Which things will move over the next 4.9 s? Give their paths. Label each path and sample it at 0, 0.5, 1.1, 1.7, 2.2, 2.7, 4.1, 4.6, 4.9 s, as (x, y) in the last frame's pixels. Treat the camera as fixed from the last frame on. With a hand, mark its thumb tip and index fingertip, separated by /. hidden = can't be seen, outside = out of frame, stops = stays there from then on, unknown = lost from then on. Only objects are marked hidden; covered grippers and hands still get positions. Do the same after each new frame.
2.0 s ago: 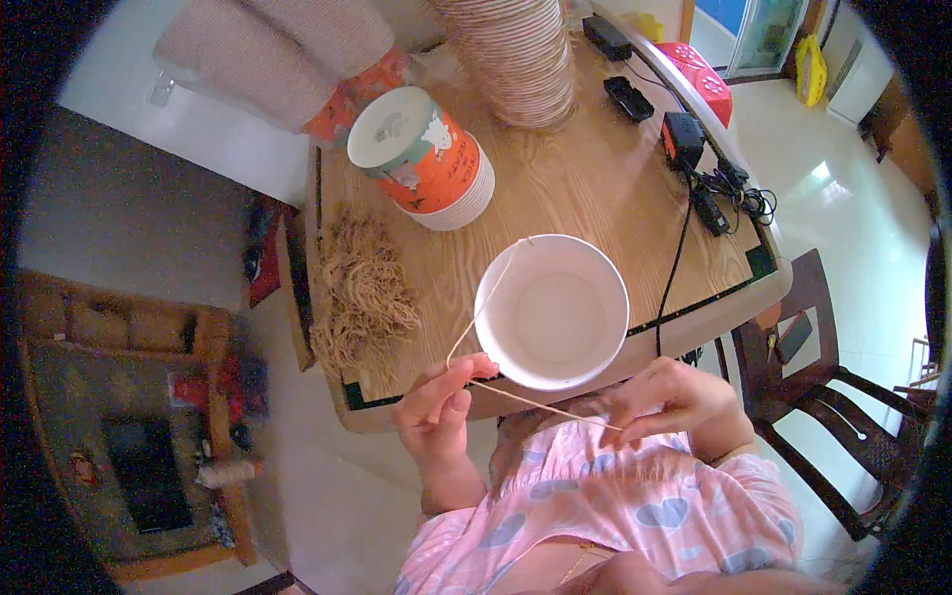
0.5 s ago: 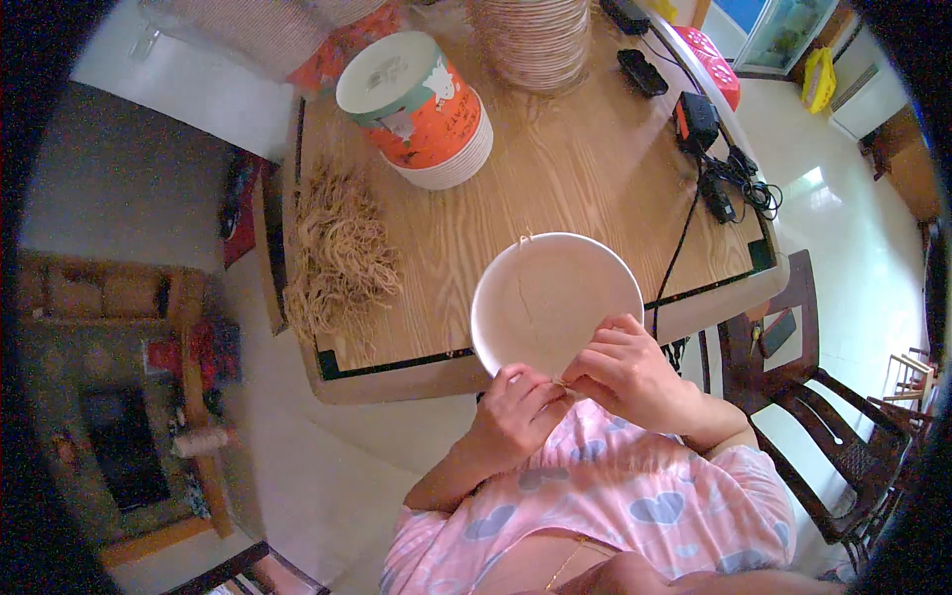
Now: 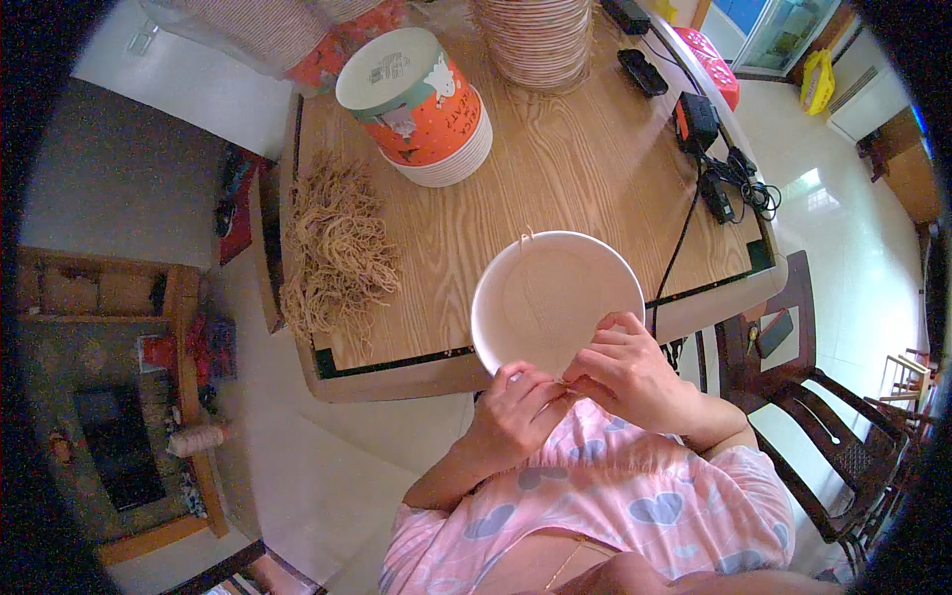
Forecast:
right hand: (572, 388)/(579, 379) (573, 383)/(581, 375) (572, 379)/(580, 371) (564, 378)/(573, 369) (564, 376)/(575, 368) (567, 378)/(576, 366) (572, 377)/(577, 367) (569, 380)/(577, 370) (568, 375)/(569, 360)

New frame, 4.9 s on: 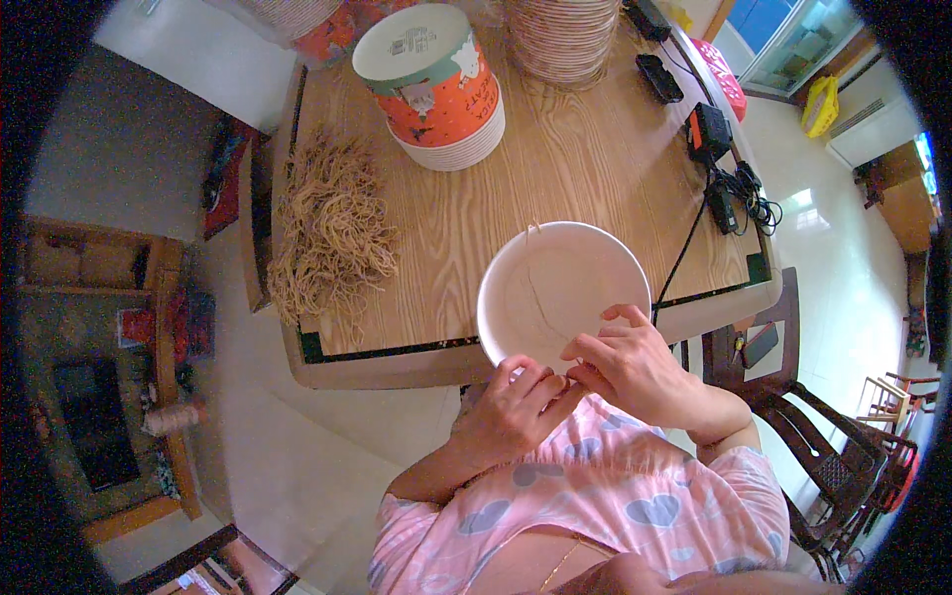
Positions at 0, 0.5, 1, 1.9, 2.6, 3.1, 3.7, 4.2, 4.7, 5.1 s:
paper bucket with white interior: (564, 300) (525, 251) (520, 241) (519, 224) (517, 306) (563, 319) (606, 342) (608, 349) (605, 358) (607, 349)
piece of tan twine: (546, 318) (530, 277) (519, 266) (519, 241) (578, 243) (560, 266) (568, 298) (573, 318) stops
left hand: (559, 408)/(578, 378) (542, 340)/(550, 328) (547, 328)/(555, 312) (568, 288)/(577, 252) (583, 286)/(579, 257) (554, 240)/(538, 233) (579, 239)/(586, 241) (570, 248)/(573, 239) (579, 275)/(568, 276) (573, 274)/(579, 264)
right hand: (574, 373)/(576, 359) (593, 360)/(598, 344) (572, 325)/(578, 315) (589, 296)/(594, 284) (587, 235)/(593, 232) (587, 194)/(578, 182) (575, 218)/(579, 217) (573, 210)/(590, 218) (571, 220)/(584, 228) (565, 229)/(580, 234)

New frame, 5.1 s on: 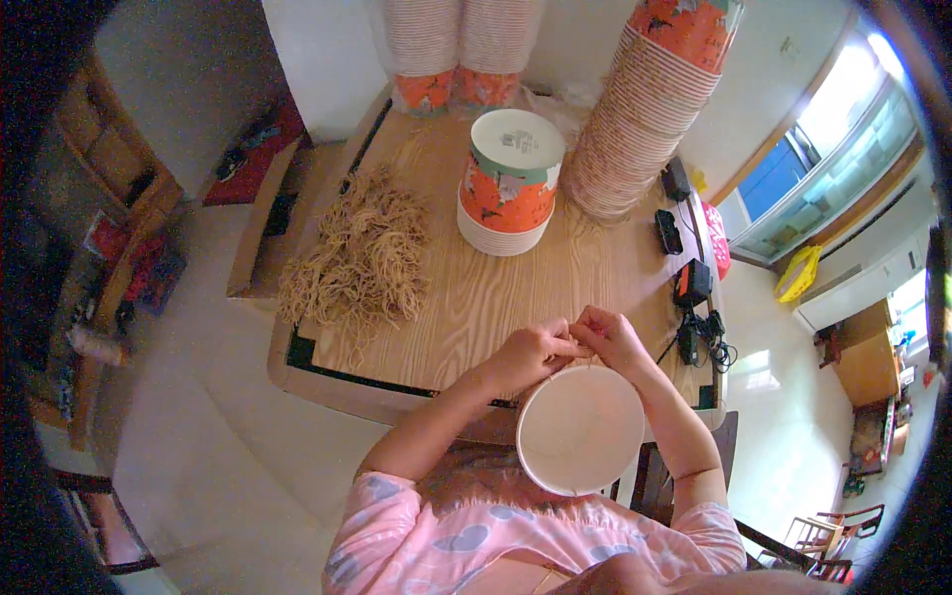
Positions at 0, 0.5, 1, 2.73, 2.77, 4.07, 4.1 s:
right hand: (571, 329)/(580, 336) (580, 323)/(585, 331) (582, 337)/(587, 341) (585, 356)/(587, 351) stops

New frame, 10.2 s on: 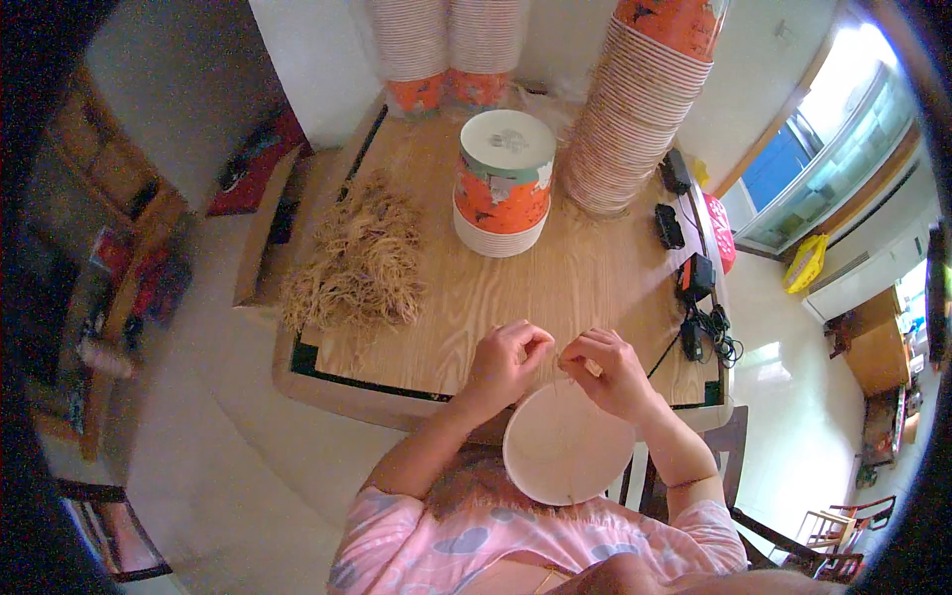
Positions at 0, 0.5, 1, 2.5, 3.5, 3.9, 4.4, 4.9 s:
paper bucket with white interior: (568, 440) (567, 443) (568, 443) (583, 421) (581, 422) (581, 421) (583, 426) (585, 430)
piece of tan twine: (564, 419) (567, 420) (573, 420) (591, 409) (586, 402) (593, 395) (596, 392) (614, 394)
left hand: (549, 347)/(545, 344) (552, 341)/(549, 339) (549, 337)/(546, 337) (562, 372)/(556, 365) (558, 368)/(553, 362) (542, 366)/(539, 361) (550, 368)/(551, 367) (551, 377)/(553, 378)
right hand: (568, 365)/(571, 363) (561, 370)/(570, 359) (572, 374)/(575, 370) (586, 362)/(586, 358) (582, 367)/(582, 365) (586, 363)/(587, 362) (587, 360)/(584, 355) (595, 346)/(595, 350)

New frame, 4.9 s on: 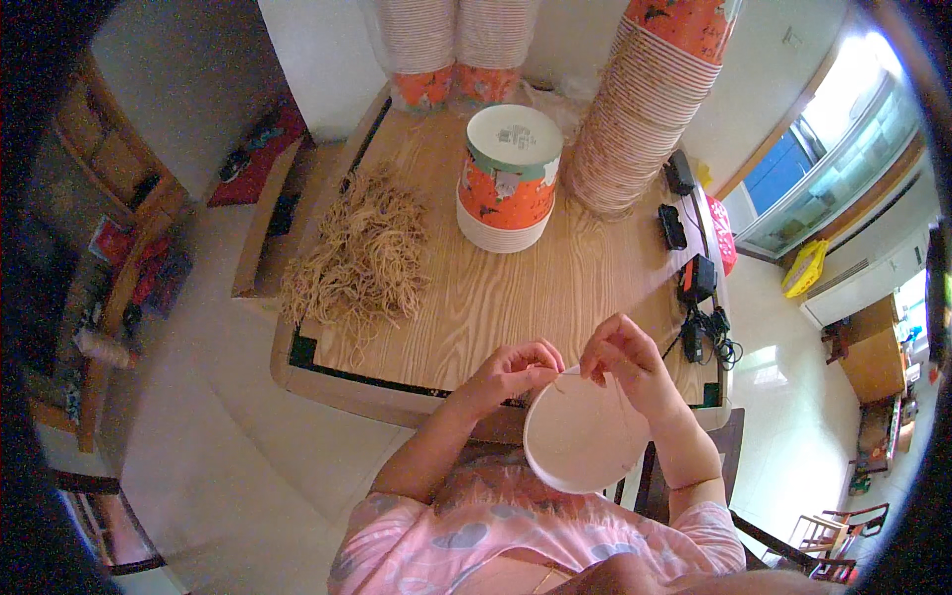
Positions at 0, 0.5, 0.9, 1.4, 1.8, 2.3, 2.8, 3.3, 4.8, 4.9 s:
left hand: (553, 374)/(555, 376) (561, 384)/(556, 366) (547, 364)/(542, 363) (544, 364)/(541, 364) (554, 375)/(540, 373) (558, 399)/(542, 391) (550, 397)/(542, 390) (546, 373)/(541, 367) (559, 371)/(559, 370) (560, 372)/(558, 370)
right hand: (599, 344)/(598, 349) (579, 362)/(578, 360) (588, 355)/(586, 356) (583, 366)/(587, 350) (588, 355)/(586, 348) (600, 350)/(597, 342) (585, 355)/(587, 352) (571, 343)/(570, 339) stops

